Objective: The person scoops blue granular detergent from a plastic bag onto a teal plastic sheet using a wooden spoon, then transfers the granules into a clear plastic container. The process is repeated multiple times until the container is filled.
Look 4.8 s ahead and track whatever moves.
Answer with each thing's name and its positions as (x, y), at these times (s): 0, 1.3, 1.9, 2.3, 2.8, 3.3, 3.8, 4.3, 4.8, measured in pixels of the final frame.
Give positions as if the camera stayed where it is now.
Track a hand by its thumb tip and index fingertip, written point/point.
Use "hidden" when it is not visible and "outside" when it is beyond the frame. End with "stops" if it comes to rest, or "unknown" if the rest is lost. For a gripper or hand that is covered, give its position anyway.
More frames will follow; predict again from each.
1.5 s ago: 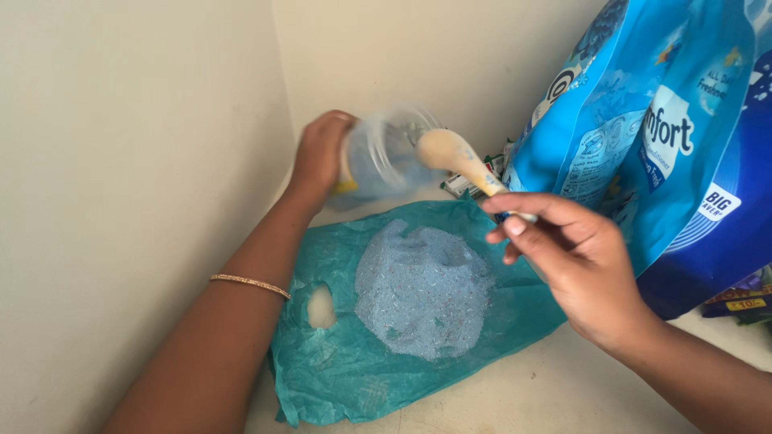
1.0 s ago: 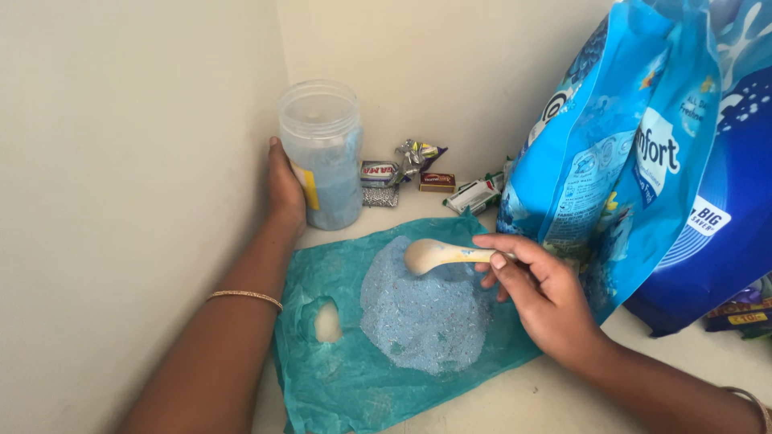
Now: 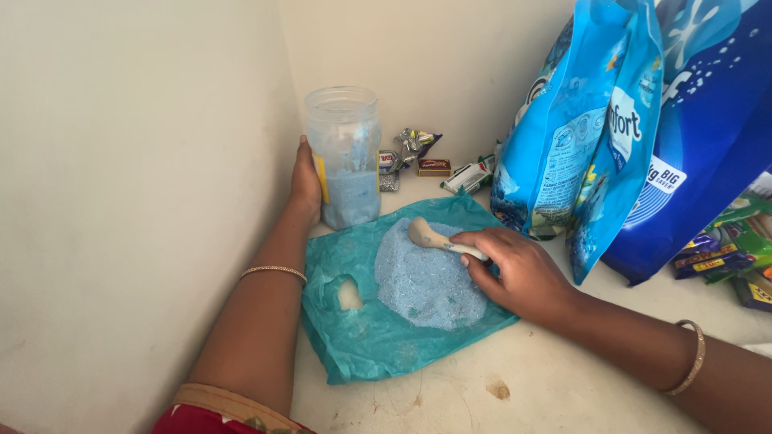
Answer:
clear plastic jar with yellow label: (345, 158) (343, 158) (340, 159) (344, 157) (335, 160) (365, 165) stops
cream-colored spoon: (444, 241) (435, 255) (445, 262) (442, 264) (445, 254) (465, 206) (425, 117) (445, 81) (468, 248)
left hand: (304, 139)/(331, 139) (307, 142)/(339, 139) (304, 141)/(333, 139) (295, 133)/(325, 137) (282, 101)/(319, 101) (350, 99)/(372, 103) (364, 99)/(383, 110) (366, 97)/(386, 111) (349, 96)/(373, 108)
right hand: (465, 262)/(456, 241) (471, 254)/(457, 237) (480, 250)/(472, 240) (469, 267)/(465, 241) (471, 261)/(468, 249) (496, 210)/(493, 204) (457, 118)/(451, 108) (483, 92)/(483, 82) (460, 214)/(471, 219)

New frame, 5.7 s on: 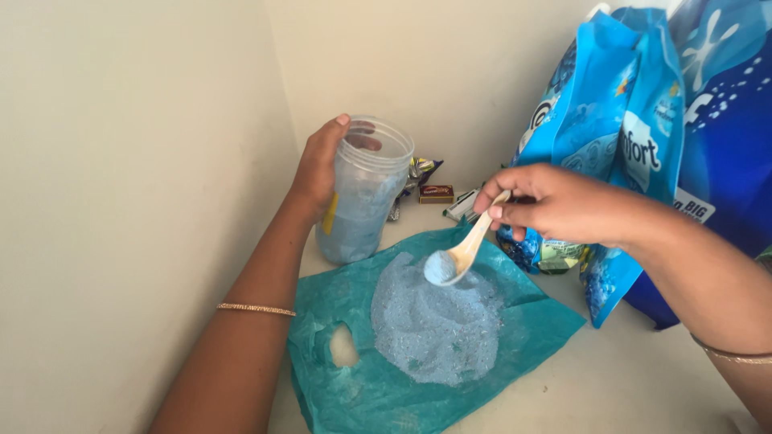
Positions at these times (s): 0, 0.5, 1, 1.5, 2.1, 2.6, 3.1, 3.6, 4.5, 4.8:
clear plastic jar with yellow label: (363, 190) (376, 196) (380, 196) stops
cream-colored spoon: (466, 247) (466, 165) (444, 170) (520, 177) (500, 274) (466, 270) (469, 208) (453, 184) (428, 241) (397, 263)
left hand: (342, 116)/(371, 130) (372, 128)/(395, 140) (378, 130)/(400, 141) (376, 127)/(398, 140) (371, 126)/(395, 140) (373, 126)/(397, 138) (370, 122)/(392, 135) (394, 132)/(413, 145) (375, 121)/(396, 132) (383, 128)/(403, 138)
right hand: (488, 216)/(474, 215) (517, 136)/(499, 134) (481, 177)/(458, 172) (549, 147)/(545, 137) (490, 231)/(494, 230) (474, 231)/(472, 232) (510, 158)/(496, 168) (485, 158)/(464, 175) (454, 233)/(438, 219) (438, 258)/(418, 254)

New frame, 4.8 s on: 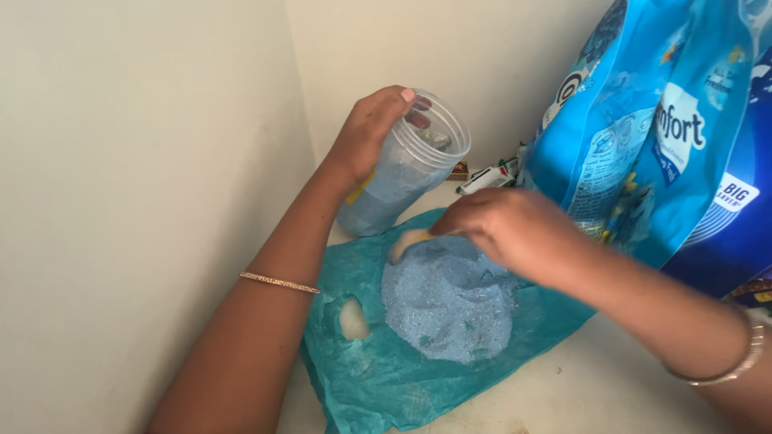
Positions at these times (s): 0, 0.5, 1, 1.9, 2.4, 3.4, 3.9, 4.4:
clear plastic jar with yellow label: (403, 164) (403, 161) (404, 160) (404, 161) (412, 159) (418, 165) stops
cream-colored spoon: (415, 239) (427, 217) (436, 209) (467, 214) (481, 247) (480, 253) (479, 254) (487, 259)
left hand: (406, 94)/(426, 108) (403, 91)/(424, 106) (405, 90)/(426, 104) (405, 89)/(426, 103) (413, 88)/(430, 102) (426, 96)/(439, 108) stops
right hand: (459, 235)/(437, 230) (473, 220)/(444, 211) (474, 216)/(453, 207) (508, 220)/(482, 206) (511, 286)/(489, 258) (494, 296)/(482, 277) (498, 297)/(480, 282) (509, 275)/(501, 273)

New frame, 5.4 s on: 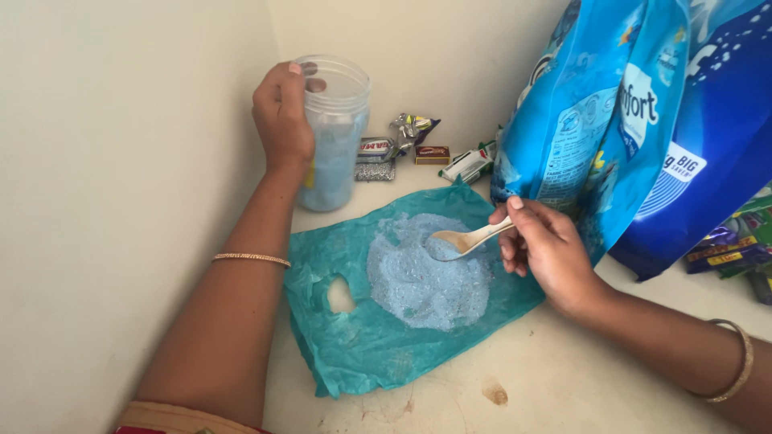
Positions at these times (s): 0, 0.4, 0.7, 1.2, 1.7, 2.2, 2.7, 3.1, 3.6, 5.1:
clear plastic jar with yellow label: (329, 135) (366, 147) (379, 156) (391, 176) (389, 178) (379, 162) (376, 153) (375, 152) (375, 152) (389, 182)
cream-colored spoon: (468, 240) (472, 247) (480, 244) (482, 202) (450, 202) (458, 192) (418, 280) (421, 271) (428, 268) (429, 208)
left hand: (292, 65)/(312, 71) (364, 100)/(381, 99) (383, 119)/(404, 120) (417, 141)/(432, 139) (421, 145)/(430, 143) (395, 122)/(410, 125) (381, 112)/(399, 116) (380, 111)/(399, 114) (382, 110)/(399, 115) (409, 149)/(425, 150)
right hand: (517, 202)/(495, 224) (519, 200)/(502, 228) (540, 188)/(518, 222) (565, 171)/(522, 192) (475, 239)/(451, 219) (502, 235)/(481, 225) (463, 282)/(436, 270) (478, 277)/(444, 263) (463, 277)/(455, 260) (467, 204)/(444, 196)

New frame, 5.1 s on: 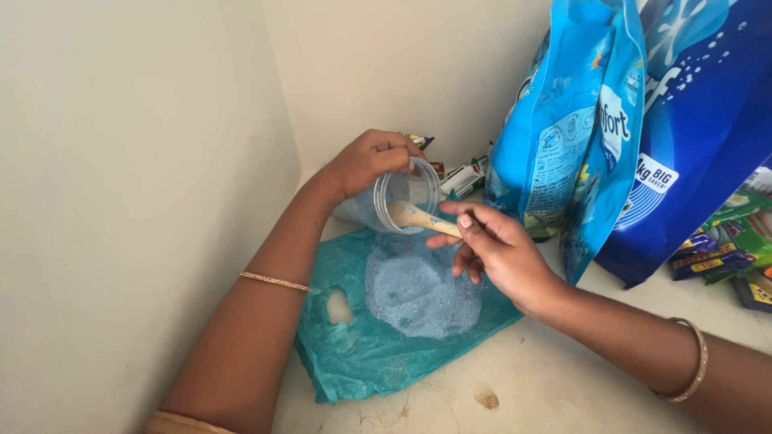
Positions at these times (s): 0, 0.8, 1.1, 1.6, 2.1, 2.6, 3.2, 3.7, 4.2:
clear plastic jar with yellow label: (388, 197) (311, 155) (315, 158) (336, 163) (345, 163) (375, 167) (403, 183) (415, 191) (398, 175)
cream-colored spoon: (426, 221) (445, 221) (443, 229) (439, 235) (447, 268) (447, 244) (467, 207) (462, 205) (474, 211)
left hand: (407, 166)/(422, 166) (272, 94)/(294, 99) (274, 97)/(297, 101) (295, 97)/(328, 103) (308, 96)/(342, 104) (361, 103)/(388, 115) (415, 139)/(436, 147) (431, 151)/(453, 156) (401, 124)/(427, 131)
right hand: (461, 217)/(440, 209) (491, 218)/(467, 221) (487, 222)/(466, 227) (480, 228)/(466, 233) (465, 239)/(469, 249) (479, 219)/(469, 225) (521, 187)/(506, 196) (512, 191)/(483, 199) (518, 195)/(503, 215)

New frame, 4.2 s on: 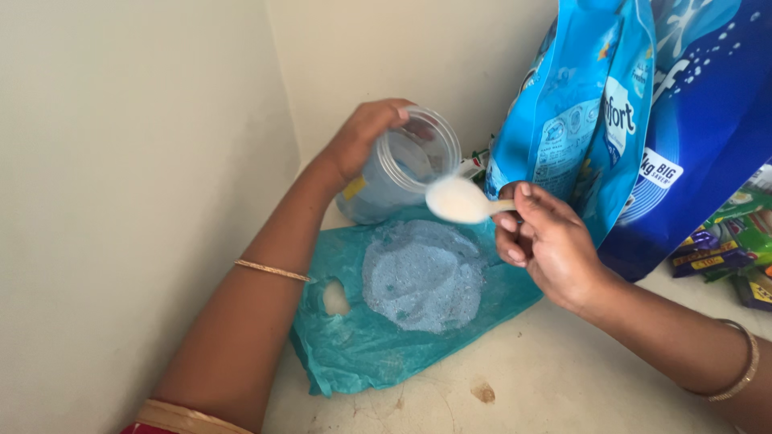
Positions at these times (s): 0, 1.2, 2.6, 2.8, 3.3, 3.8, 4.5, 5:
clear plastic jar with yellow label: (399, 166) (394, 164) (368, 152) (332, 152) (339, 151) (340, 151) (396, 165) (404, 174)
cream-colored spoon: (476, 204) (441, 257) (483, 190) (473, 210) (458, 224) (449, 244) (453, 226) (462, 219)
left hand: (403, 114)/(430, 122) (394, 108)/(422, 122) (345, 84)/(381, 93) (284, 87)/(329, 90) (297, 88)/(340, 93) (302, 87)/(345, 93) (392, 116)/(421, 121) (413, 131)/(438, 136)
right hand: (521, 189)/(506, 209) (480, 229)/(467, 237) (548, 170)/(518, 186) (527, 185)/(505, 201) (479, 239)/(476, 227) (471, 235)/(471, 226) (508, 198)/(498, 203) (526, 187)/(513, 190)

